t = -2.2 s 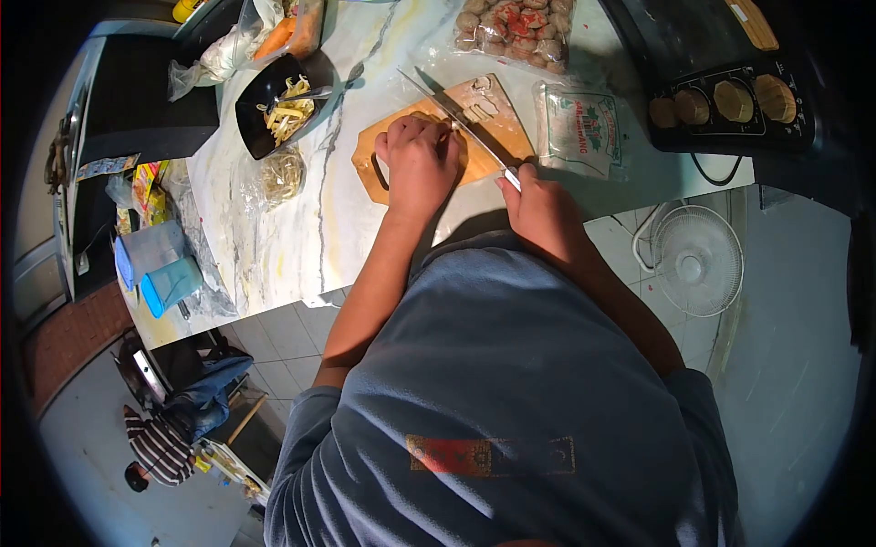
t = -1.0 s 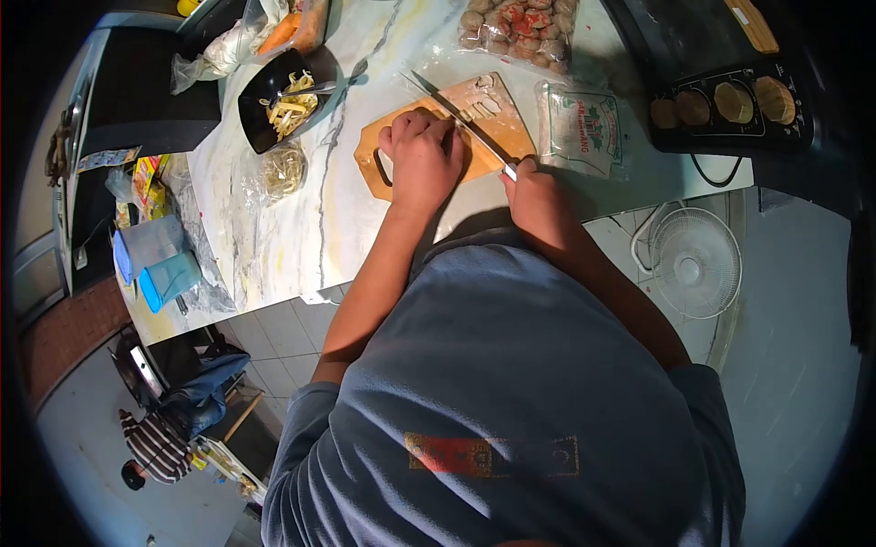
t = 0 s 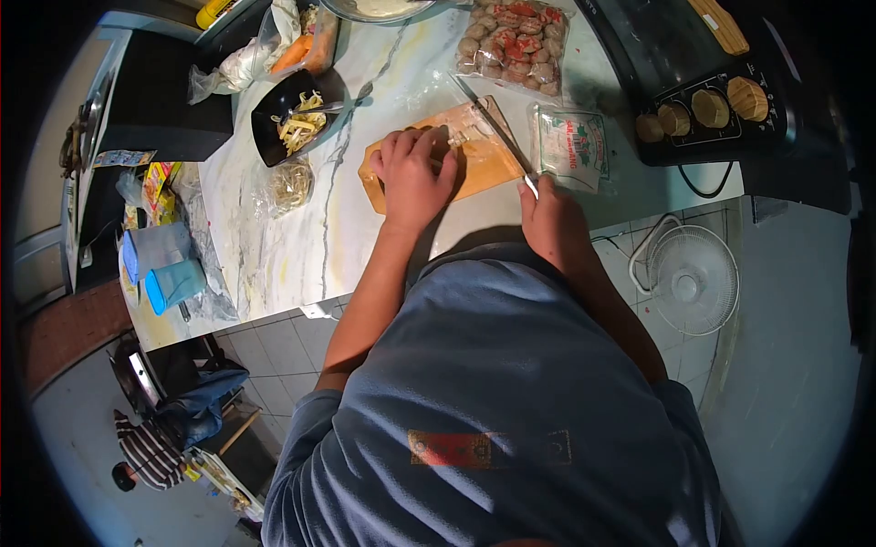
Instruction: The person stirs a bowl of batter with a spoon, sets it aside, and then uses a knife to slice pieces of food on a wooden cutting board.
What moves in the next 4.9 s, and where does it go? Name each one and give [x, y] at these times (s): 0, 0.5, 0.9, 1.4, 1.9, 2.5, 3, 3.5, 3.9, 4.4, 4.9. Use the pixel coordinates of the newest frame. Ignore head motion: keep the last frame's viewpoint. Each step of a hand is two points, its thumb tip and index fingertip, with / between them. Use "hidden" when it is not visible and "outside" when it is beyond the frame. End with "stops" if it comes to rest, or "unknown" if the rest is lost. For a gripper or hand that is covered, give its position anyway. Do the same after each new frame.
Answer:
white-handled kitchen knife: [506, 142] [487, 143] [485, 144] [486, 144] [477, 159] [463, 176] [472, 161] [483, 145] [483, 145] [487, 147] [480, 149]
long pale strip of food: hidden hidden hidden hidden [427, 168] [427, 168] [427, 168] [420, 167] [422, 163] [438, 155] [441, 144]
left hand: [451, 153]/[440, 131] [446, 157]/[434, 134] [445, 156]/[430, 137] [448, 157]/[432, 135] [425, 161]/[412, 137] [420, 169]/[409, 148] [413, 166]/[401, 146] [406, 163]/[393, 146] [414, 159]/[401, 137] [422, 167]/[419, 135] [442, 156]/[436, 142]
right hand: [522, 185]/[539, 192] [509, 186]/[524, 192] [506, 187]/[524, 192] [506, 185]/[523, 191] [498, 194]/[514, 202] [487, 204]/[505, 211] [498, 199]/[516, 205] [507, 184]/[521, 189] [503, 184]/[519, 191] [505, 185]/[519, 194] [507, 190]/[521, 201]

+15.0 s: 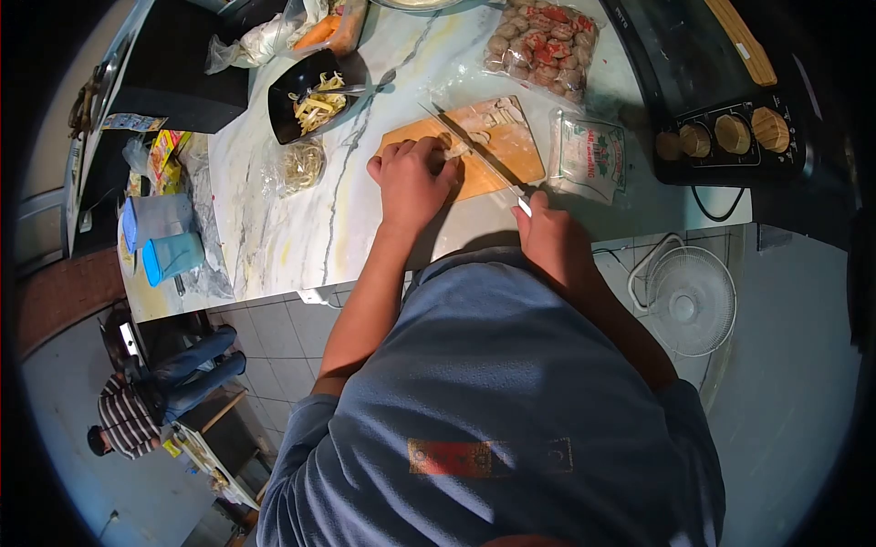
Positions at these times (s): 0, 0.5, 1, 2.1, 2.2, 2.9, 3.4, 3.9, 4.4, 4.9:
long pale strip of food: [456, 150] [453, 151] [453, 151] [446, 152] [445, 152] [447, 152] [445, 153] stops
left hand: [451, 163]/[438, 148] [449, 161]/[438, 147] [449, 161]/[440, 150] [449, 157]/[440, 149] [450, 157]/[440, 150] [451, 158]/[440, 152] [448, 157]/[438, 150] [439, 163]/[429, 140] [433, 153]/[416, 146] [448, 159]/[432, 150]

